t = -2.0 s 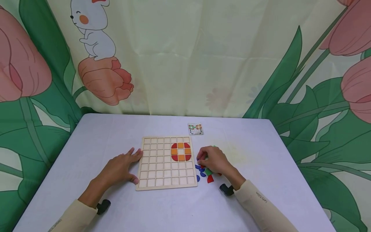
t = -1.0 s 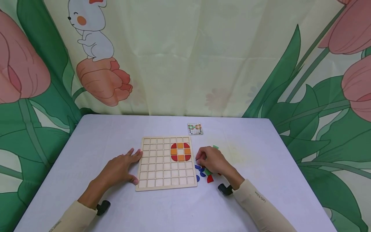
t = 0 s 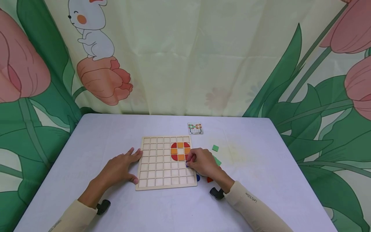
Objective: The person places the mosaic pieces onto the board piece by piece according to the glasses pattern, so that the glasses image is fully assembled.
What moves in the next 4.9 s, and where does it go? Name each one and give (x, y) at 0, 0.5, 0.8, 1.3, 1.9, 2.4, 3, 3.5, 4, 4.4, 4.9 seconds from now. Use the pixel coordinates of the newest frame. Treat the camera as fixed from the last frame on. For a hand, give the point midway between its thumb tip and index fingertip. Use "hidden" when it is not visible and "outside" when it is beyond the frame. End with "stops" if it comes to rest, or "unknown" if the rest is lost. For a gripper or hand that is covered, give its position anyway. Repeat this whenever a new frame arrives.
blue semicircle tile: (198, 167) (198, 167) (198, 167) (197, 166) (197, 166) (194, 164) (191, 172) (189, 172) stops
right hand: (189, 165) (191, 162) (198, 161) (199, 168) (198, 167) (196, 165) (192, 172) (190, 172) (188, 172) (195, 169) (202, 174)

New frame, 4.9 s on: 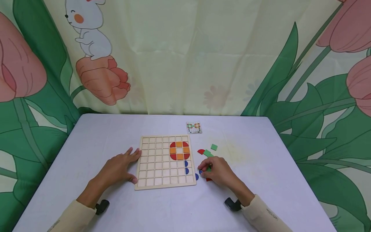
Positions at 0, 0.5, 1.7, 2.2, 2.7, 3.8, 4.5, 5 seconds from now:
blue semicircle tile: (201, 172) (201, 172) (184, 181) stops
right hand: (201, 173) (202, 174) (185, 182) (182, 182) (184, 181) (202, 159) (209, 154) (208, 154)

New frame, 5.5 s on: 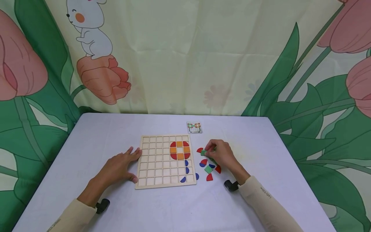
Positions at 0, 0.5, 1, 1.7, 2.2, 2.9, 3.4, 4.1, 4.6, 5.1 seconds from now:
green square tile: (203, 153) (194, 150) (178, 151) (168, 149) stops
right hand: (207, 152) (197, 150) (182, 151) (171, 148) (169, 149) (168, 150) (172, 150) (196, 145) (213, 145) (216, 147)

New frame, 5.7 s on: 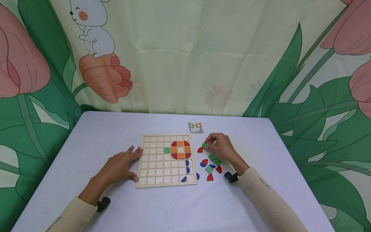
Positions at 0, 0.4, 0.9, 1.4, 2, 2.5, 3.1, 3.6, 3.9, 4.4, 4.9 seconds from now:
green square tile: (205, 146) (195, 144) (180, 144) (168, 147) (161, 148) stops
right hand: (207, 146) (197, 144) (183, 145) (170, 147) (163, 148) (163, 150) (163, 150) (169, 150) (177, 148) (192, 146) (200, 148)

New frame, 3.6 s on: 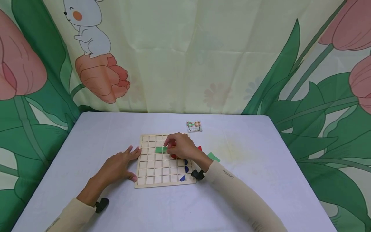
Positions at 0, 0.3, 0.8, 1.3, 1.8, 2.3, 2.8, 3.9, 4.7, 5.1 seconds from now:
red quarter-circle tile: (199, 148) (199, 148) (198, 149) (198, 149) (198, 149) (192, 144) (175, 144) (159, 142) stops
right hand: (167, 149) (175, 148) (190, 145) (198, 147) (199, 150) (193, 145) (176, 144) (160, 141) stops

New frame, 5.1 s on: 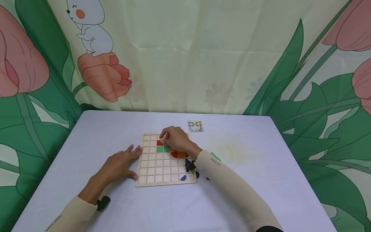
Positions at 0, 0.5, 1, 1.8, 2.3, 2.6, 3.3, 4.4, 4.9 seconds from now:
green square tile: (213, 155) hidden hidden (211, 155) (211, 156) (211, 156) (198, 151) (169, 145) (160, 141)
right hand: (163, 141) (173, 140) (192, 144) (213, 154) (213, 156) (213, 156) (199, 151) (172, 145) (163, 142)

